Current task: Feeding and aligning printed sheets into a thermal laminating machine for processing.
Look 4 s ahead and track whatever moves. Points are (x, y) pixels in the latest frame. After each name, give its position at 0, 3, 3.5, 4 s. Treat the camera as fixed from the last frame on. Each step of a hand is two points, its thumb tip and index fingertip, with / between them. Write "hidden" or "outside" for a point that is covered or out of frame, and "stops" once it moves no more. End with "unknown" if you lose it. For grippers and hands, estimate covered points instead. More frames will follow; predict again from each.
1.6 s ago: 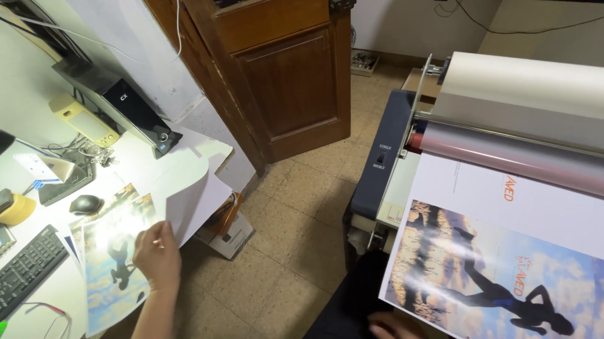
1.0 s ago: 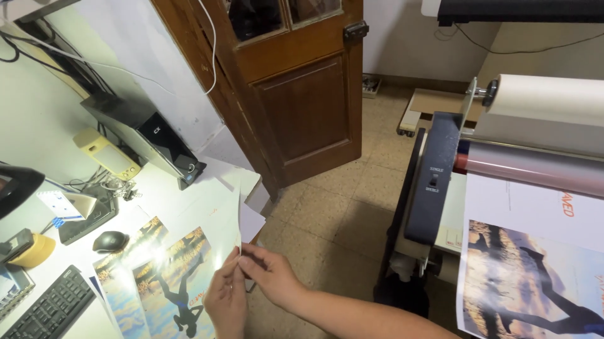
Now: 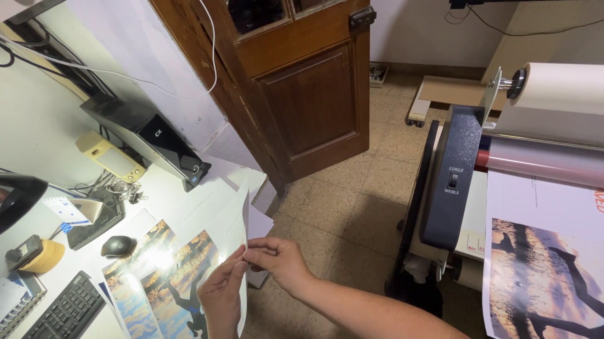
printed sheet with runner photo: (200, 258) outside outside outside
right hand: (247, 254)/(246, 244) outside outside outside

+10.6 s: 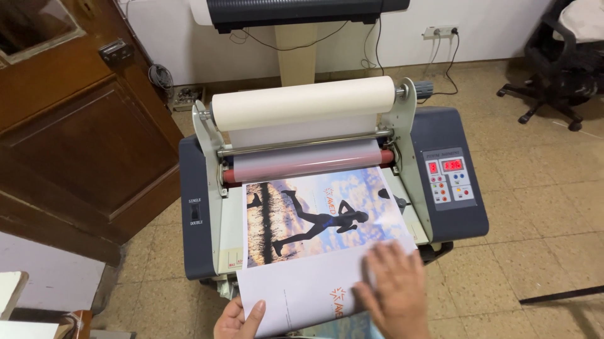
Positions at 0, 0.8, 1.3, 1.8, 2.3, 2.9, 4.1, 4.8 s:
printed sheet with runner photo: (323, 298) (321, 288) (319, 282) stops
left hand: (264, 302)/(261, 296) (266, 298)/(262, 295) (255, 300)/(231, 288) (309, 284)/(302, 252) (305, 289)/(303, 252) (307, 293)/(302, 252) stops
right hand: (355, 288)/(369, 252) (306, 298)/(314, 247) (306, 292)/(313, 244) stops

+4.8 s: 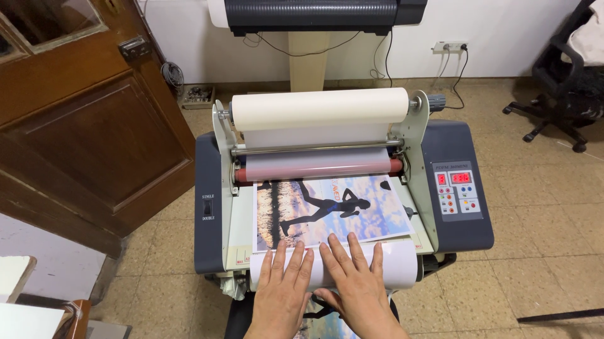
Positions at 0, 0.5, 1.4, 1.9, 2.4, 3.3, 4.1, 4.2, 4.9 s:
printed sheet with runner photo: (325, 279) (325, 280) (325, 296) (329, 303) (329, 286) (332, 260) (326, 260) stops
left hand: (314, 293)/(312, 250) (311, 291)/(312, 249) (310, 285)/(309, 247) (311, 295)/(308, 248) (313, 288)/(308, 242) (318, 280)/(310, 228) (314, 279)/(299, 227) (314, 279)/(299, 226) (320, 282)/(305, 234)
right hand: (315, 292)/(323, 246) (316, 292)/(321, 243) (310, 289)/(321, 241) (333, 294)/(347, 253) (330, 292)/(346, 248) (326, 281)/(346, 234) (327, 280)/(343, 232) (327, 279)/(344, 232) (322, 271)/(343, 227)

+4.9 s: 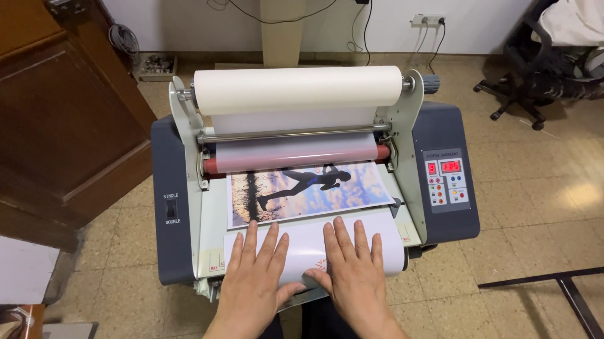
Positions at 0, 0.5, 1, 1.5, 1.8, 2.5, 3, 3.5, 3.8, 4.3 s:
printed sheet with runner photo: (311, 258) (308, 255) (306, 271) stops
left hand: (304, 286)/(286, 236) (294, 280)/(284, 242) (292, 275)/(281, 232) (299, 248)/(286, 212) (300, 246)/(285, 212) (296, 246)/(279, 214) (302, 259)/(274, 215) (301, 256)/(275, 214) (301, 255)/(274, 213) (299, 250)/(274, 210)
right hand: (306, 273)/(328, 226) (306, 262)/(327, 220) (304, 255)/(326, 215) (303, 250)/(324, 213) (307, 249)/(324, 220) (300, 241)/(313, 207) (299, 237)/(311, 203) (298, 234)/(311, 203) stops

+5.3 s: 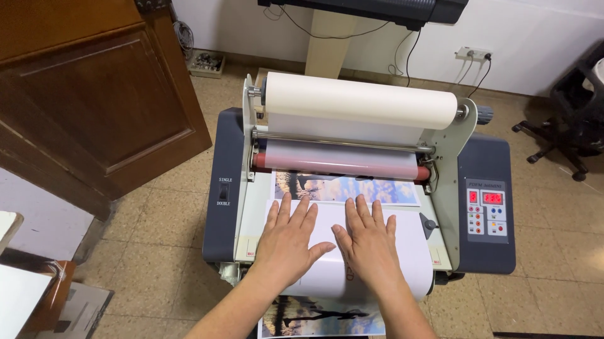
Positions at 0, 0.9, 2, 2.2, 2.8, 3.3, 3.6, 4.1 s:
printed sheet with runner photo: (335, 271) (334, 266) (334, 261) stops
left hand: (333, 244)/(314, 204) (330, 235)/(315, 201) (327, 235)/(318, 198) (332, 234)/(317, 199) (331, 230)/(317, 198) (330, 228)/(317, 196) (330, 226)/(317, 194) (318, 232)/(305, 199)
right hand: (335, 227)/(349, 200) (335, 255)/(343, 223) (335, 247)/(342, 217) (335, 246)/(341, 216) (335, 244)/(341, 215) (334, 241)/(340, 212) stops

